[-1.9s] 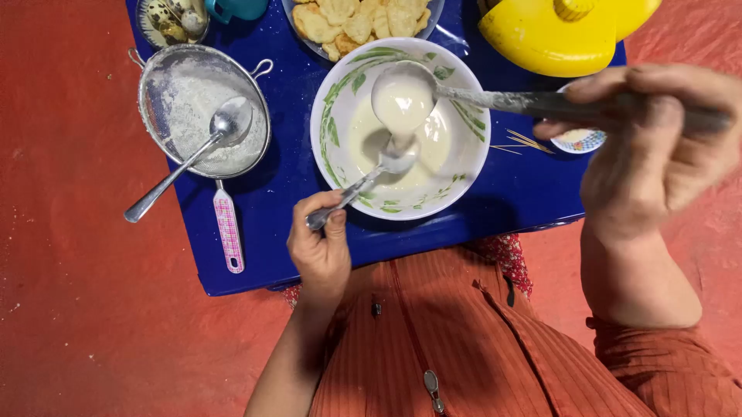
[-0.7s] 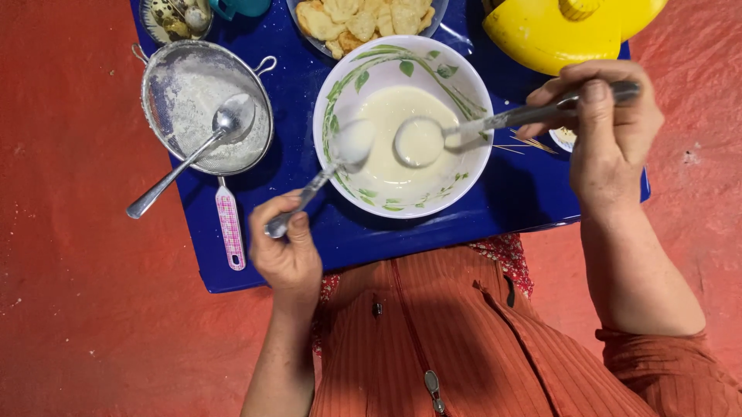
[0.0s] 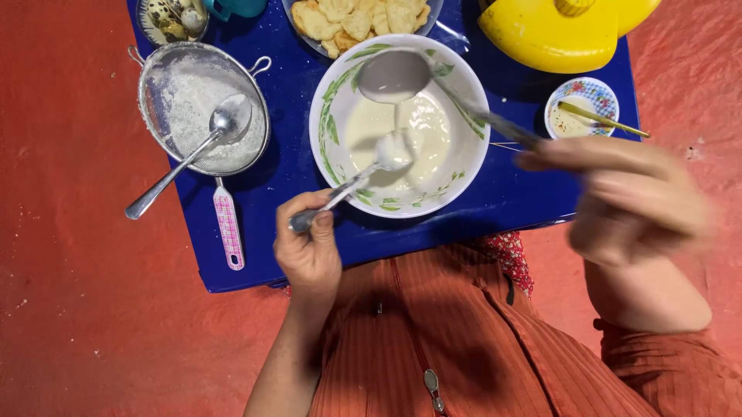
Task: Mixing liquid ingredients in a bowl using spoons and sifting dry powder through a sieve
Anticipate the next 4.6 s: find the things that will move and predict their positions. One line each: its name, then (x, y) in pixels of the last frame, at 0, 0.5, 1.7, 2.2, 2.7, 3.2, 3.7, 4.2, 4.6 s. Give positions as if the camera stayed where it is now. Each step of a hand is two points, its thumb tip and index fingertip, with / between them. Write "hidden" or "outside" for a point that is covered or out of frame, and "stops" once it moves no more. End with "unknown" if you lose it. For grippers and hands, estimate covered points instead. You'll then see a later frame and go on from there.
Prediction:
metal ladle with dark handle: (493, 120) (482, 136) (487, 108) (448, 141) (517, 114) (448, 123) (495, 146) (496, 100) (507, 126)
batter-coated metal spoon: (356, 183) (306, 176) (339, 176) (293, 171) (350, 183) (330, 188) (304, 176) (348, 192) (358, 179)
left hand: (323, 212)/(321, 202) (284, 214)/(279, 203) (304, 208)/(302, 196) (254, 209)/(254, 204) (323, 209)/(320, 200) (294, 223)/(293, 210) (275, 218)/(269, 208) (317, 223)/(315, 212) (331, 204)/(328, 194)
right hand: (620, 170)/(593, 186) (536, 153)/(511, 137) (579, 154)/(554, 136) (520, 118)/(496, 112) (649, 99)/(629, 85) (522, 167)/(489, 164) (567, 119)/(546, 107) (597, 83)/(581, 72) (625, 175)/(549, 187)

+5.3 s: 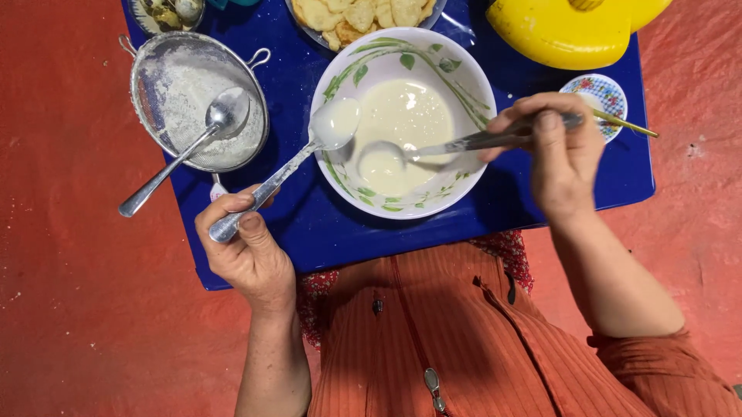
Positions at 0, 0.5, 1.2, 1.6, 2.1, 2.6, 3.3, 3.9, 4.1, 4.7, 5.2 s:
metal ladle with dark handle: (464, 144) (533, 111) (444, 111) (492, 133) (523, 89) (504, 113) (506, 125) (512, 131) (466, 116) (482, 142) (515, 94)
batter-coated metal spoon: (288, 169) (354, 178) (313, 177) (309, 172) (346, 181) (336, 177) (310, 173) (365, 180) (347, 180) (305, 172) (344, 185)
left hand: (246, 213)/(245, 205) (320, 205)/(320, 195) (275, 215)/(274, 208) (274, 218)/(270, 207) (312, 213)/(310, 202) (297, 213)/(295, 202) (281, 211)/(275, 202) (334, 205)/(333, 194) (306, 211)/(306, 203) (270, 219)/(266, 207) (310, 214)/(309, 204)
right hand: (550, 114)/(525, 107) (703, 133)/(675, 106) (477, 164)/(453, 150) (573, 85)/(551, 78) (661, 76)/(642, 57) (617, 174)/(591, 145) (595, 84)/(573, 78) (631, 247)/(602, 186) (543, 172)/(515, 166) (560, 97)/(538, 92) (645, 80)/(622, 64)

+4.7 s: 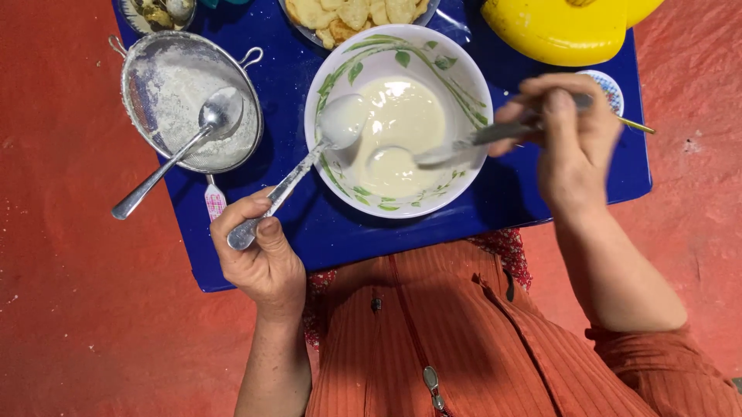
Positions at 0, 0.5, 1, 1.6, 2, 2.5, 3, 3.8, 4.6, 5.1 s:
metal ladle with dark handle: (478, 139) (511, 90) (492, 110) (474, 136) (525, 114) (449, 101) (474, 137) (489, 115) (503, 129) (506, 130)
batter-coated metal spoon: (299, 171) (339, 184) (341, 176) (286, 167) (348, 177) (320, 177) (296, 173) (342, 176) (307, 175) (358, 178)
left hand: (264, 220)/(259, 207) (305, 213)/(304, 203) (300, 210)/(299, 198) (250, 212)/(246, 201) (316, 206)/(313, 194) (285, 214)/(283, 205) (262, 220)/(256, 207) (307, 212)/(304, 201) (279, 212)/(274, 201) (325, 205)/(325, 194)
right hand: (557, 92)/(534, 88) (643, 74)/(619, 59) (609, 175)/(574, 147) (554, 101)/(533, 94) (678, 123)/(648, 96) (506, 147)/(478, 134) (559, 92)/(534, 87) (603, 197)/(575, 167) (606, 103)/(577, 91) (664, 221)/(635, 191)

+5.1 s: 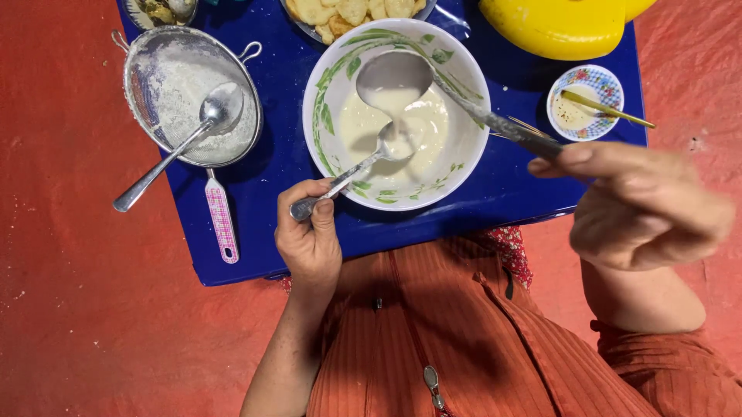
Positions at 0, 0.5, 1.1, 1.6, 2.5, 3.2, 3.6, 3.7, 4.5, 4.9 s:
metal ladle with dark handle: (496, 123) (484, 131) (488, 93) (479, 101) (510, 117) (427, 117) (508, 109) (524, 102) (484, 130) (484, 118)
batter-coated metal spoon: (354, 173) (312, 164) (321, 179) (322, 173) (344, 170) (290, 172) (317, 175) (339, 171) (329, 163) (329, 171)
left hand: (321, 199)/(321, 189) (290, 204)/(287, 191) (285, 214)/(282, 204) (279, 205)/(280, 196) (308, 197)/(308, 188) (243, 210)/(245, 204) (283, 203)/(283, 195) (304, 198)/(304, 189) (321, 200)/(315, 188) (325, 209)/(318, 195)
right hand: (650, 210)/(623, 181) (548, 160)/(522, 139) (595, 78)/(572, 61) (556, 143)/(535, 119) (663, 140)/(635, 111) (514, 116)/(481, 101) (629, 79)/(600, 67) (679, 96)/(644, 73) (549, 154)/(523, 132) (543, 132)/(536, 118)

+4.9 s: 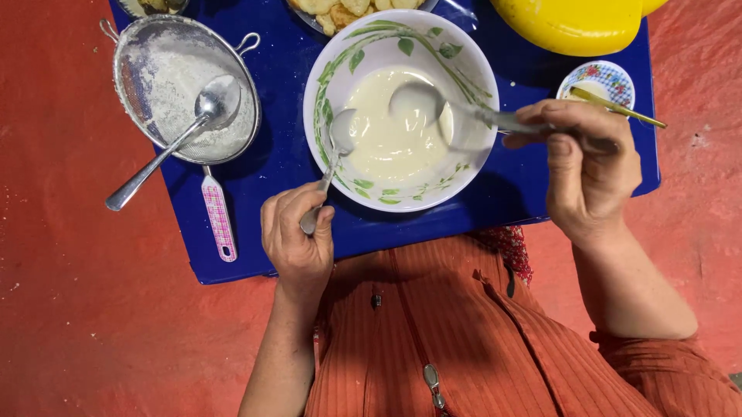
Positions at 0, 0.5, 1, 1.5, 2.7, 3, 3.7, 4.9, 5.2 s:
metal ladle with dark handle: (493, 118) (491, 122) (485, 145) (479, 151) (479, 151) (479, 151) (479, 151) (478, 158) (477, 134)
batter-coated metal spoon: (330, 170) (340, 179) (351, 179) (351, 179) (351, 179) (351, 179) (351, 179) (351, 184) (353, 185)
left hand: (326, 211)/(319, 196) (324, 212)/(320, 203) (349, 207)/(328, 177) (355, 215)/(317, 189) (357, 219)/(325, 191) (357, 221)/(328, 195) (359, 231)/(331, 202) (342, 224)/(327, 189) (343, 220)/(340, 195)
right hand: (557, 135)/(549, 120) (566, 143)/(547, 127) (547, 164)/(533, 140) (508, 179)/(520, 133) (502, 175)/(518, 127) (492, 179)/(510, 128) (485, 182)/(506, 132) (528, 193)/(543, 138) (543, 147)/(555, 85)

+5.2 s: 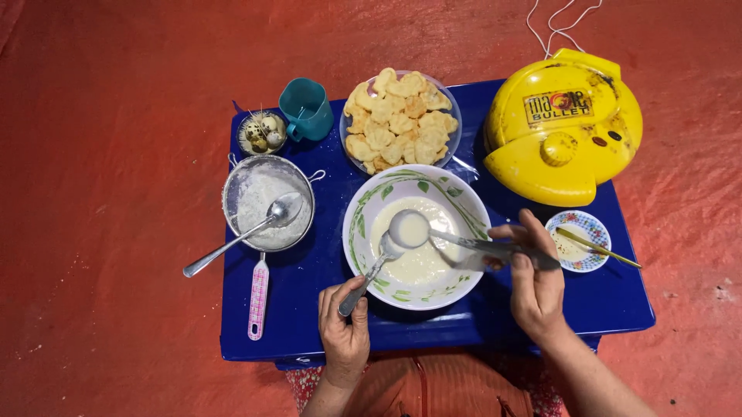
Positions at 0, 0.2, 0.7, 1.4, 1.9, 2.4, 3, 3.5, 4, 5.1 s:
metal ladle with dark handle: (470, 243) (465, 225) (433, 206) (451, 217) (436, 204) (468, 212) (429, 201) (452, 204) (432, 213) (464, 211)
batter-coated metal spoon: (372, 273) (372, 271) (352, 262) (341, 258) (337, 254) (357, 248) (340, 272) (355, 254) (339, 256) (352, 259)
left hand: (361, 299)/(361, 280) (355, 295)/(357, 281) (333, 277)/(340, 263) (324, 273)/(329, 260) (318, 268)/(316, 259) (358, 268)/(356, 259) (319, 284)/(315, 276) (353, 275)/(349, 267) (329, 279)/(323, 271) (349, 277)/(342, 268)
right hand: (519, 257)/(525, 215) (502, 232)/(492, 200) (478, 206)/(467, 179) (504, 202)/(502, 177) (481, 216)/(469, 202) (515, 196)/(504, 175) (474, 224)/(459, 212) (497, 222)/(478, 210) (466, 194)/(456, 186) (506, 204)/(493, 192)

